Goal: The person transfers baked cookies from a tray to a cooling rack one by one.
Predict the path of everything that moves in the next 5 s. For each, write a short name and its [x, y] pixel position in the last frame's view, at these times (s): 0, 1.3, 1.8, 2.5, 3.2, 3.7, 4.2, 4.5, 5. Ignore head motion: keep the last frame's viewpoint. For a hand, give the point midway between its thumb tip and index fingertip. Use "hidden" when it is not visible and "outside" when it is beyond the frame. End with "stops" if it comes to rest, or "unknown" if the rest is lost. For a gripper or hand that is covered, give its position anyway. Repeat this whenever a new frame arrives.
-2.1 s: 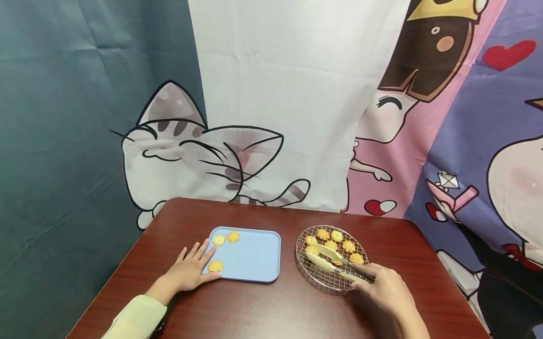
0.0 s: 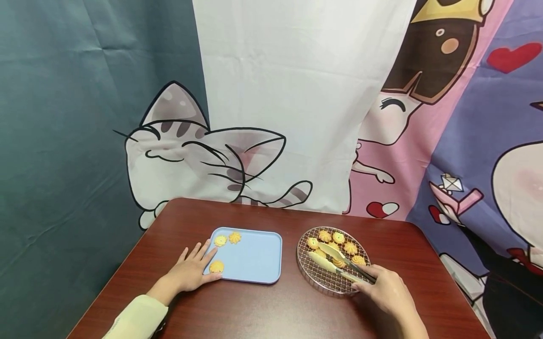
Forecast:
metal tongs with pale yellow tips: [341, 266] [302, 254] [283, 250] [261, 246] [254, 244] [255, 243] [257, 243] [260, 244] [264, 244]
right hand: [355, 277] [312, 261] [292, 258] [272, 251] [265, 249] [264, 248] [267, 249] [270, 249] [276, 251]

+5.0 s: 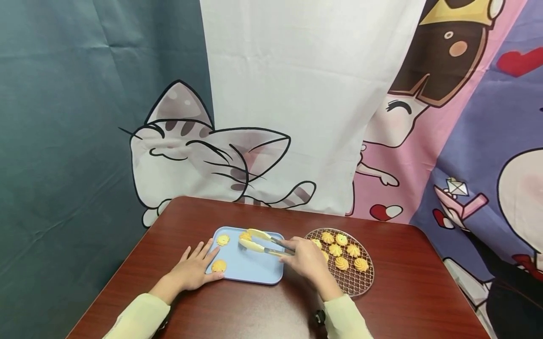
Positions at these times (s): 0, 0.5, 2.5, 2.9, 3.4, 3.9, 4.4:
metal tongs with pale yellow tips: [267, 245] [278, 249] [336, 271] [348, 275] [361, 280] [376, 286] [387, 292]
golden swirl cookie: [245, 237] [255, 239] [306, 252] [317, 255] [332, 258] [343, 263] [356, 270]
right hand: [279, 251] [289, 256] [349, 282] [360, 288] [375, 295] [390, 303] [401, 312]

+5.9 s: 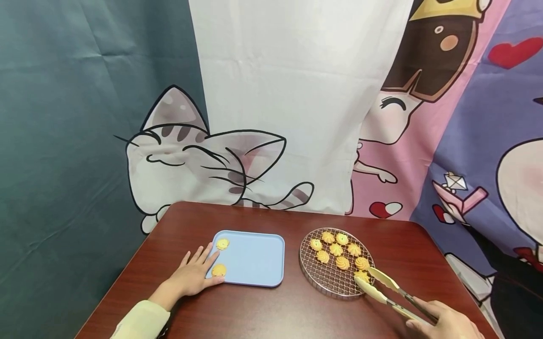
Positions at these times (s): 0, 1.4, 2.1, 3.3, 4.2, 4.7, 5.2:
metal tongs with pale yellow tips: [395, 297] [334, 273] [288, 265] [250, 262] [246, 261] stops
right hand: [412, 318] [347, 283] [299, 271] [261, 264] [256, 263] stops

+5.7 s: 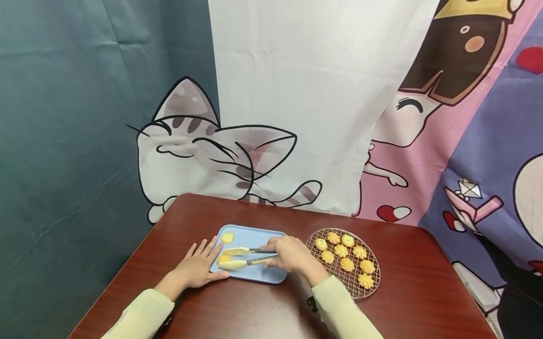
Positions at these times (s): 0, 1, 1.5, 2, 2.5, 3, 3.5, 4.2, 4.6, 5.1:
metal tongs with pale yellow tips: [251, 257] [274, 255] [285, 259] [297, 260] [312, 264] [330, 269] [346, 276] [366, 286] [373, 288] [376, 290]
golden swirl cookie: [224, 259] [246, 252] [255, 254] [267, 254] [282, 255] [299, 257] [313, 261] [331, 269] [337, 272] [342, 274]
right hand: [260, 260] [285, 259] [296, 263] [310, 267] [326, 272] [345, 278] [362, 287] [381, 299] [387, 304] [392, 306]

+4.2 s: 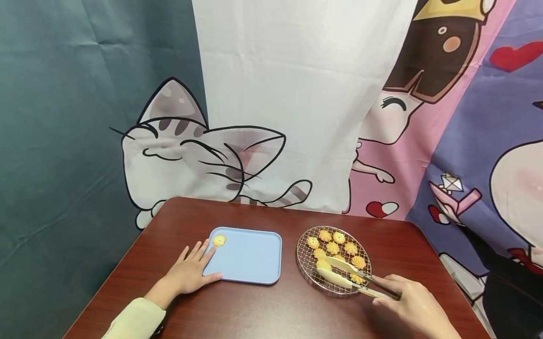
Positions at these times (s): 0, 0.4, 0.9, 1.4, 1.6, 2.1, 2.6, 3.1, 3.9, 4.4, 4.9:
metal tongs with pale yellow tips: [357, 281] [364, 283] [368, 284] [369, 285] [369, 285] [368, 283] [359, 279] [343, 272] [314, 259] [295, 255] [275, 250]
golden swirl cookie: [323, 266] [329, 269] [334, 270] stops
right hand: [372, 293] [378, 297] [383, 299] [384, 299] [384, 299] [384, 297] [374, 291] [356, 281] [327, 266] [305, 260] [285, 253]

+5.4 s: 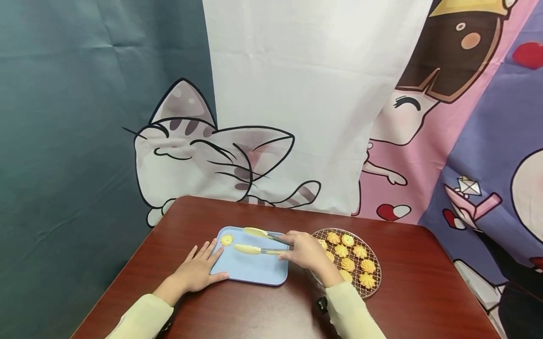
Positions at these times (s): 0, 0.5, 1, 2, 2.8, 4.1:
metal tongs with pale yellow tips: [266, 245] [258, 240] [253, 239] [251, 238] [255, 239] [288, 244]
pale yellow cookie with green flecks: [227, 240] [227, 240] [227, 240] [228, 238] [231, 237] [262, 237]
right hand: [276, 248] [267, 243] [261, 243] [259, 242] [264, 243] [299, 248]

